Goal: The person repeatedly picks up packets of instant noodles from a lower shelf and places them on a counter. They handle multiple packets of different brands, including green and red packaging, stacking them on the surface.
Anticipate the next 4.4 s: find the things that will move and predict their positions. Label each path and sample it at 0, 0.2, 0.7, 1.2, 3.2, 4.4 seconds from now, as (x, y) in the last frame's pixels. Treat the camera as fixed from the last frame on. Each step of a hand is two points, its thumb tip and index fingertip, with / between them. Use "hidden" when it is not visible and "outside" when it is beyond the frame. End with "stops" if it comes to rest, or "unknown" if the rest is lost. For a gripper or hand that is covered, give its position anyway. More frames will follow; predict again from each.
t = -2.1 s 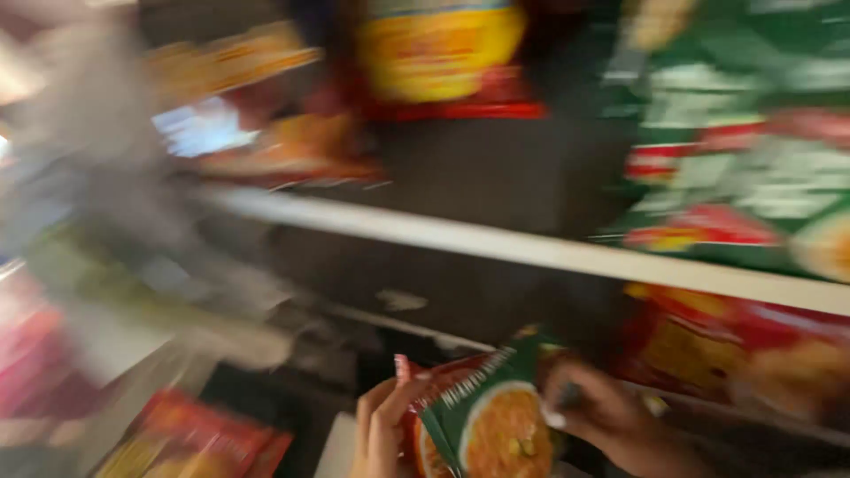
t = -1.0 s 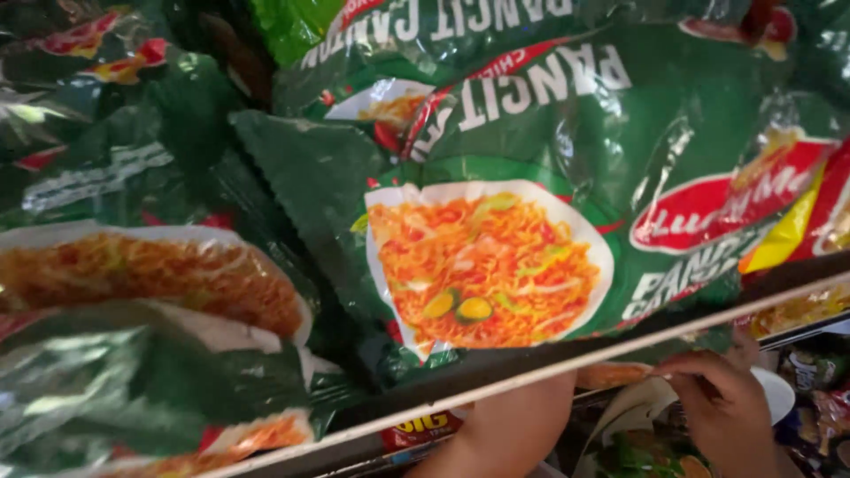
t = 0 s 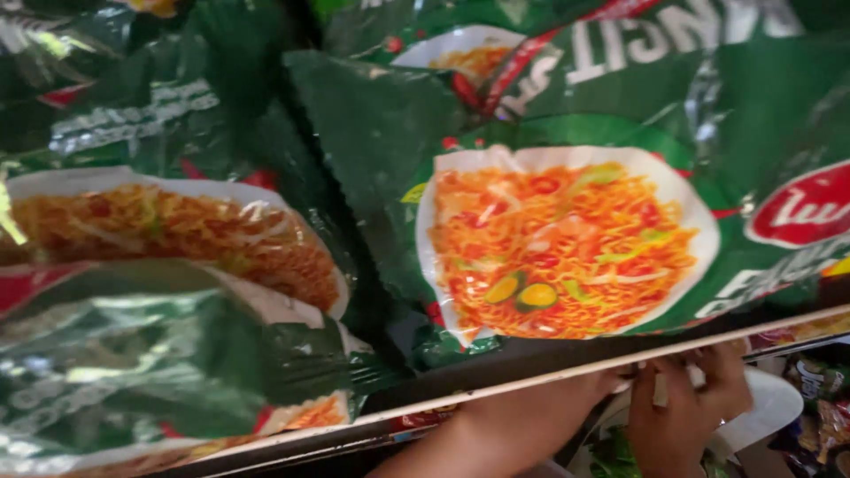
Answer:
left hand: (575, 477)/(566, 445) (592, 436)/(584, 404) outside/(538, 432) outside outside outside
right hand: (645, 363)/(652, 345) (664, 365)/(706, 358) unknown

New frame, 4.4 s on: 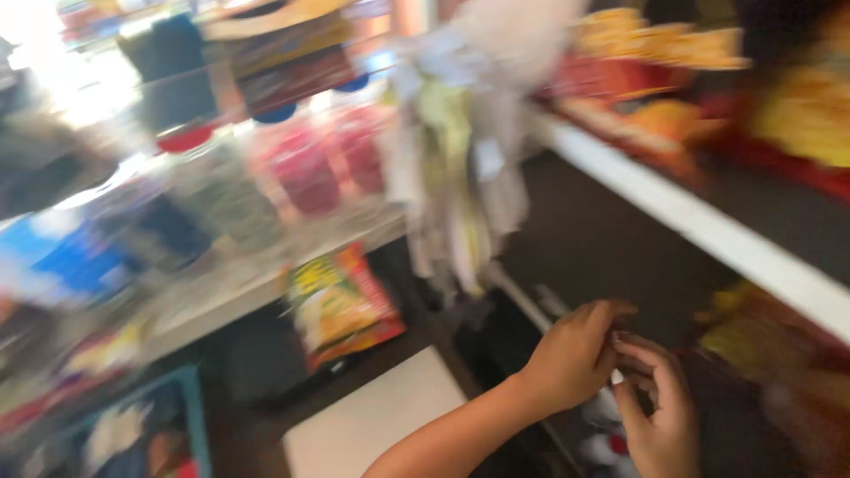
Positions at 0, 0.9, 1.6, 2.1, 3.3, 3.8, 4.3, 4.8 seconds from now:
green Xtra Big noodle packet: (343, 303) (344, 309) (364, 319) (554, 374) (763, 361) hidden hidden hidden
yellow Xtra Big noodle packet: hidden (350, 326) (350, 326) (350, 326) (350, 326) (350, 326) (352, 315) (381, 320)
left hand: (611, 345)/(618, 302) (350, 321)/(315, 307) (391, 372)/(364, 335) (468, 357)/(441, 306) (682, 349)/(689, 308) (467, 328)/(467, 314) (340, 323)/(304, 311) (384, 342)/(358, 320)
right hand: (612, 380)/(622, 342) (405, 322)/(408, 294) (435, 323)/(435, 290) (584, 391)/(601, 347) (695, 411)/(741, 379) (503, 354)/(495, 339) (420, 319)/(426, 292) (424, 329)/(427, 308)

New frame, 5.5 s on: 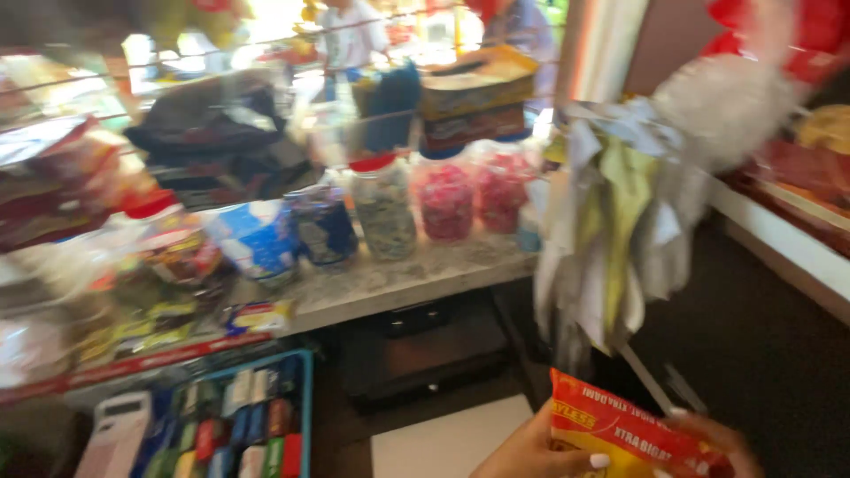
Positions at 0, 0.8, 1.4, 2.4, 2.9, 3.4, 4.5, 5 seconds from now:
yellow Xtra Big noodle packet: (631, 438) outside outside outside stops
red Xtra Big noodle packet: hidden outside outside outside outside (644, 436) (496, 391) (486, 386)
left hand: (593, 440)/(593, 401) outside/(824, 474) outside/(794, 439) outside unknown
right hand: (647, 442)/(665, 398) outside outside outside unknown

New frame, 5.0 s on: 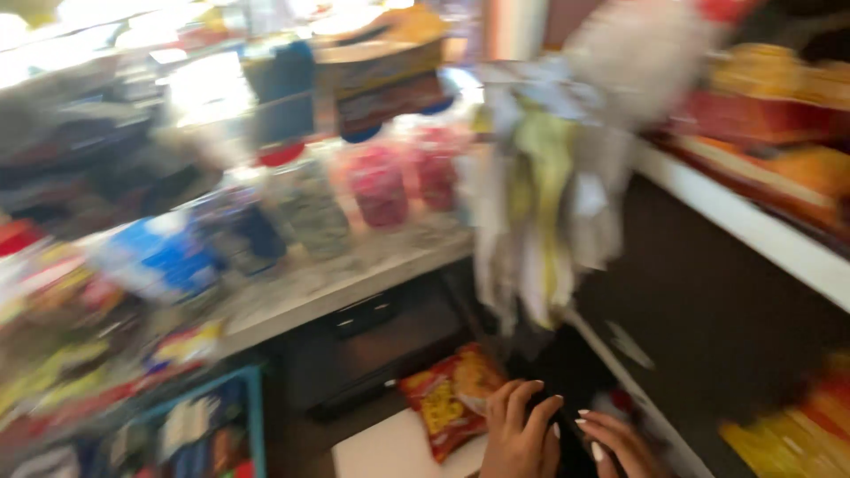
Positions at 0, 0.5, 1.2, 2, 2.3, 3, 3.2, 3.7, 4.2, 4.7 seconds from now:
yellow Xtra Big noodle packet: (797, 438) (797, 438) (797, 438) (797, 438) (797, 438) (797, 438) (797, 438) (797, 438) (797, 438) (777, 452)
yellow Xtra Big noodle packet: outside outside outside outside (504, 404) (455, 387) (458, 385) (456, 373) (428, 360) (428, 360)
left hand: (550, 429)/(552, 397) outside outside outside (480, 432)/(461, 405) (441, 411)/(413, 376) (441, 412)/(417, 375) (504, 398)/(488, 360) (705, 456)/(719, 410) (706, 416)/(689, 357)
right hand: (604, 445)/(585, 419) outside outside outside (565, 394)/(558, 370) (475, 363)/(464, 339) (478, 361)/(468, 339) (566, 378)/(555, 348) outside outside

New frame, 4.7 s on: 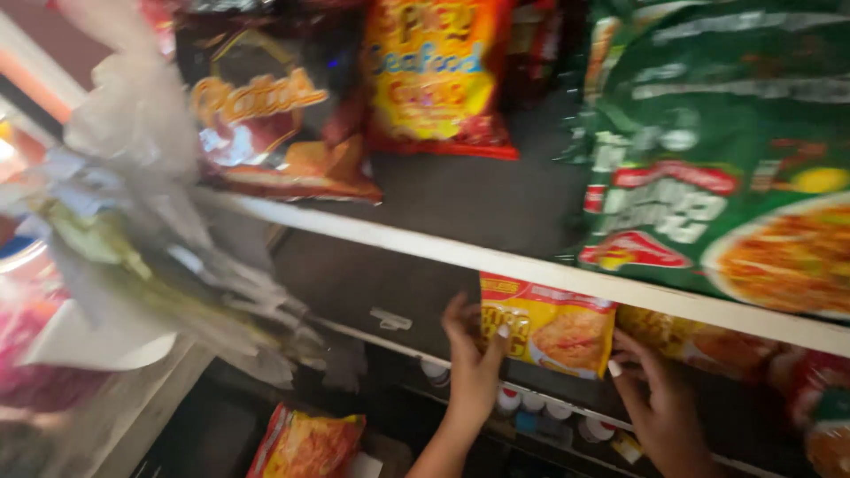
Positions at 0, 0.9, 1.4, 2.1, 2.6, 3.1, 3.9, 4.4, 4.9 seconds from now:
green Xtra Big noodle packet: hidden hidden hidden hidden (571, 285) (571, 285) (551, 293) (358, 406) (328, 441)
yellow Xtra Big noodle packet: (546, 327) (337, 447) (322, 460) (317, 453) (312, 464) (312, 464) (312, 464) (312, 464) hidden
left hand: (502, 332)/(468, 296) (323, 473)/(290, 469) (308, 472)/outside outside (398, 410)/(369, 387) (524, 348)/(515, 309) (505, 363)/(465, 326) (337, 457)/(294, 439) (304, 470)/outside
right hand: (615, 368)/(618, 338) (387, 368)/(380, 357) (338, 398)/(333, 380) (345, 393)/(335, 371) (479, 346)/(463, 334) (648, 352)/(642, 330) (600, 323)/(611, 280) (402, 359)/(391, 319) (338, 388)/(326, 350)

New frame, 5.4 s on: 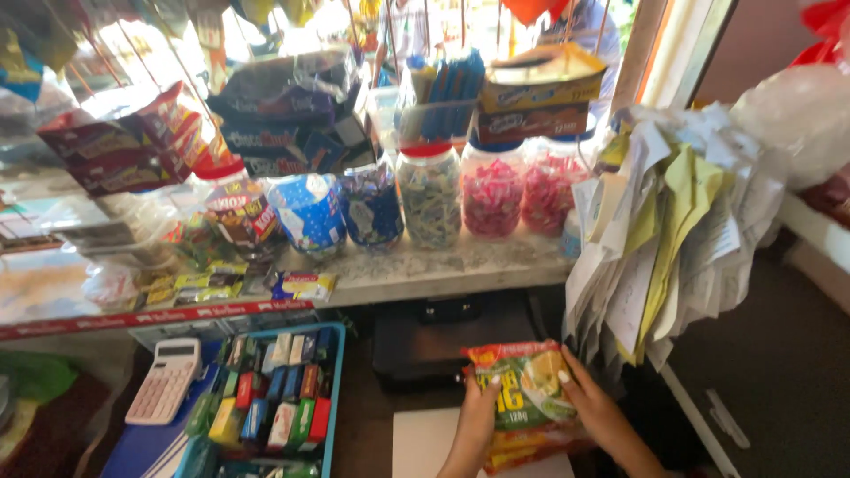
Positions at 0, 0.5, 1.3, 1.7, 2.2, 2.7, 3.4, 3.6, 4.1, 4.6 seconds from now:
yellow Xtra Big noodle packet: outside outside outside outside outside outside (382, 466) (376, 459) (393, 415) (410, 428)
left hand: (496, 378)/(487, 356) (483, 376)/(465, 358) outside/(768, 468) outside outside outside outside/(344, 469) outside/(341, 449) (407, 465)/(389, 410) (460, 474)/(459, 428)
right hand: (565, 376)/(564, 349) (587, 387)/(585, 359) outside outside outside outside outside outside/(409, 475) outside/(407, 437) outside

